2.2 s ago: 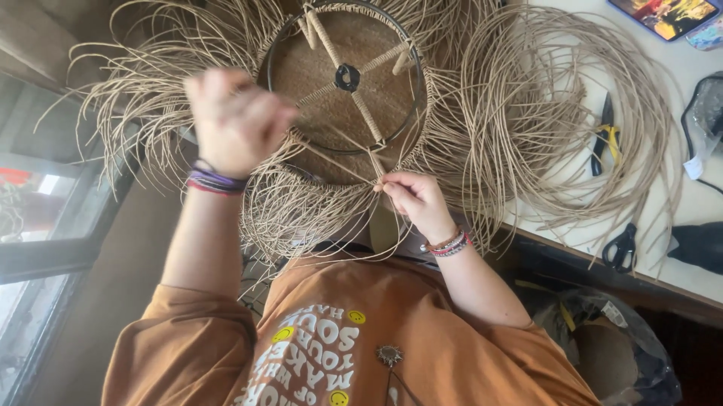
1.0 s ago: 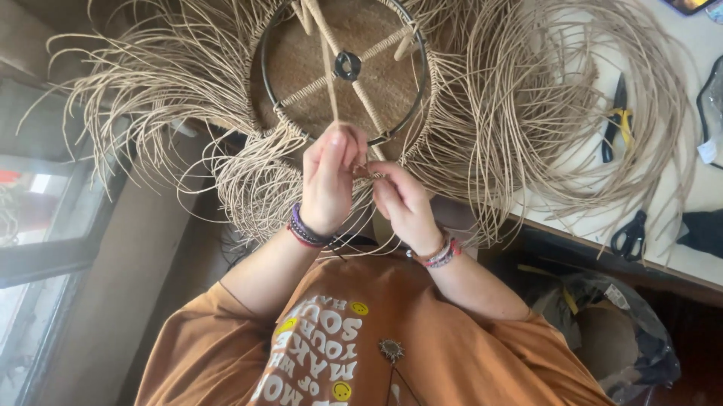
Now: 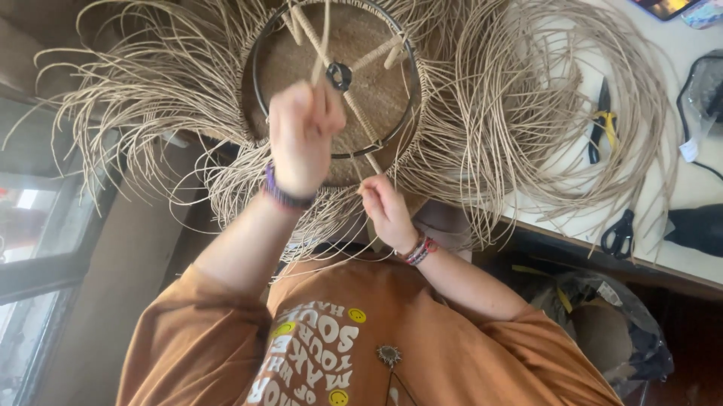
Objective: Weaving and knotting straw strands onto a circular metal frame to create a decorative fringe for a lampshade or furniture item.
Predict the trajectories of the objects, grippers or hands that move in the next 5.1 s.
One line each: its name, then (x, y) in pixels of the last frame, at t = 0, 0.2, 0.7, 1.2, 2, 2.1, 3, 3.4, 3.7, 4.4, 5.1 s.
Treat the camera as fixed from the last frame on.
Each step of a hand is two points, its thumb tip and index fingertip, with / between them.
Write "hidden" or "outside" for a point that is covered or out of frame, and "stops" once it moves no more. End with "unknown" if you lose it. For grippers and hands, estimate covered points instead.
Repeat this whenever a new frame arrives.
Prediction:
pair of tan straw strands: (316, 79) (384, 202) (400, 212) (262, 245) hidden hidden hidden hidden hidden hidden hidden
pair of tan straw strands: hidden hidden hidden hidden hidden hidden (485, 188) (477, 188) (494, 202) (462, 164) (476, 174)
left hand: (304, 95)/(312, 135) (360, 222)/(358, 234) (329, 199)/(309, 224) (258, 207)/(235, 226) (392, 235)/(388, 234) (434, 237)/(429, 237) (455, 111)/(477, 106) (447, 127)/(467, 135) (454, 135)/(468, 148) (470, 133)/(479, 139) (490, 143)/(495, 144)
right hand: (365, 193)/(360, 194) (356, 216)/(352, 214) (341, 158)/(333, 145) (302, 154)/(346, 160) (471, 171)/(468, 164) (487, 166)/(490, 159) (515, 208)/(515, 204) (566, 210)/(564, 185) (560, 194)/(573, 175) (475, 167)/(465, 167) (487, 174)/(477, 175)

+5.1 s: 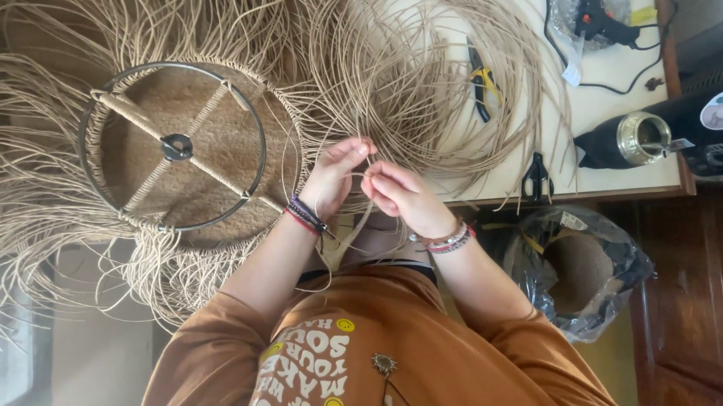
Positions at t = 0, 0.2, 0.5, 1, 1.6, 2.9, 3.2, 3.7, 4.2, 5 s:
pair of tan straw strands: (367, 180) (382, 190) (436, 235) (385, 222) (411, 216) (302, 250) (311, 271) (318, 258) (298, 241) (288, 229)
left hand: (368, 146)/(377, 144) (343, 118)/(351, 122) (335, 105)/(346, 108) (386, 195)/(394, 205) (330, 167)/(353, 162) (177, 239)/(215, 229) (302, 284)/(213, 309) (241, 311)/(247, 298) (165, 249)/(170, 250) (158, 267)/(163, 259)
right hand: (375, 178)/(366, 183) (399, 205)/(395, 214) (469, 221)/(469, 234) (393, 159)/(387, 166) (431, 222)/(423, 222) (386, 245)/(385, 264) (360, 261)/(369, 272) (387, 244)/(383, 251) (404, 237)/(403, 242) (404, 205)/(413, 209)

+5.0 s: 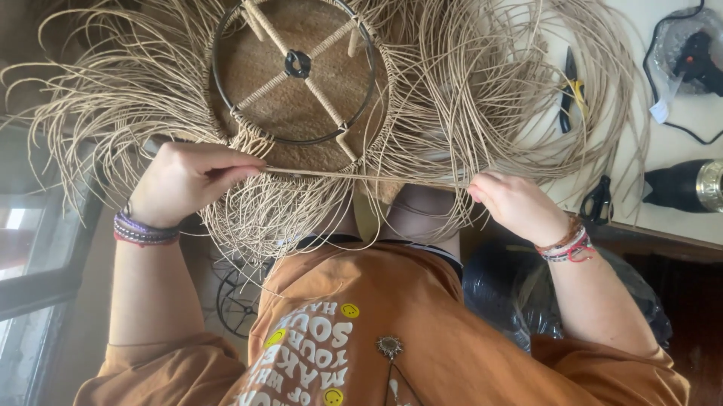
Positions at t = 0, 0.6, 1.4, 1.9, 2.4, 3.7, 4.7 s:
pair of tan straw strands: (367, 177) (349, 182) (341, 201) (329, 123) (381, 120) (291, 112) (320, 169)
left hand: (256, 172)/(261, 167) (298, 191)/(306, 151) (360, 236)/(366, 221) (348, 128)/(349, 125) (353, 168)/(345, 130) (272, 123)/(282, 155) (295, 182)/(328, 190)
right hand: (473, 189)/(479, 196) (384, 155)/(369, 143) (351, 186)/(339, 168) (361, 167)/(350, 160) (348, 176)/(350, 181) (338, 179)/(336, 168) (318, 206)/(315, 210)

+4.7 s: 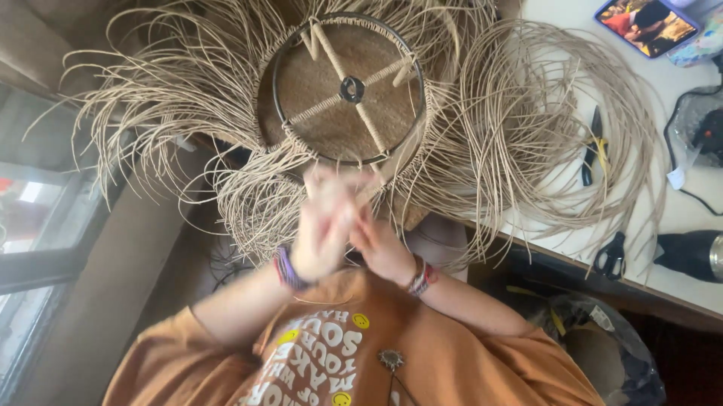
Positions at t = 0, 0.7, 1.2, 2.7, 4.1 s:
pair of tan straw strands: (371, 189) (311, 205) (250, 184) hidden hidden
pair of tan straw strands: hidden hidden hidden (420, 219) (469, 220)
left hand: (347, 199)/(373, 210) (297, 198)/(278, 224) (244, 204)/(239, 197) (431, 148)/(435, 157) (427, 270)/(425, 272)
right hand: (346, 222)/(341, 225) (319, 169)/(355, 170) (360, 186)/(352, 164) (448, 249)/(437, 243) (507, 183)/(495, 202)

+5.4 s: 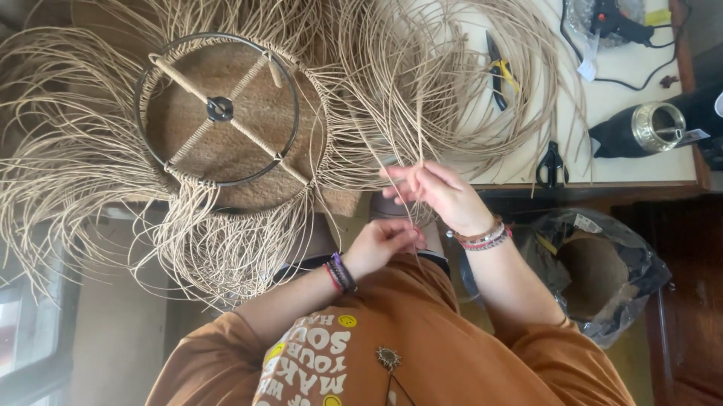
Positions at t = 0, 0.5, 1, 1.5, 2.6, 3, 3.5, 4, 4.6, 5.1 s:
pair of tan straw strands: (407, 203) (374, 203) (361, 212) (354, 210) (323, 198) (314, 197) (312, 184) (370, 293) (316, 218) (296, 198)
left hand: (418, 230)/(420, 237) (335, 168)/(359, 168) (323, 172)/(354, 165) (318, 167)/(344, 163) (191, 214)/(206, 217) (158, 193)/(174, 189) (158, 196)/(175, 190) (240, 236)/(244, 200) (270, 219)/(293, 220) (308, 223)/(316, 210)
right hand: (421, 169)/(419, 195) (405, 223)/(395, 242) (394, 221)/(387, 242) (393, 223)/(376, 226) (440, 200)/(429, 207) (444, 204)/(445, 216) (454, 182)/(457, 187) (334, 158)/(320, 153) (305, 185)/(284, 185) (306, 198)/(312, 200)

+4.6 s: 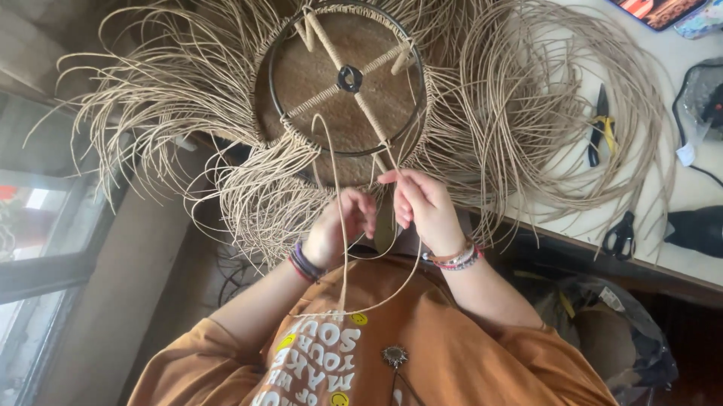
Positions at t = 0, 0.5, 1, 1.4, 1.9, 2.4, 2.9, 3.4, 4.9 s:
pair of tan straw strands: (401, 214) (387, 190) (378, 149) (421, 141) (299, 171) (367, 191) (341, 131) (302, 66) (243, 204)
left hand: (350, 200)/(367, 208) (406, 219)/(411, 208) (405, 144)/(404, 142) (397, 171)/(390, 133) (193, 113)/(203, 100) (346, 192)/(365, 187) (305, 69)/(304, 114) (295, 75)/(302, 118) (216, 219)/(225, 220)
right hand: (401, 180)/(380, 173) (389, 191)/(392, 194) (397, 180)/(389, 176) (389, 192)/(391, 201) (389, 193)/(374, 197) (372, 192)/(364, 188) (374, 188)/(367, 185) (367, 194)/(359, 201) (317, 156)/(336, 153)

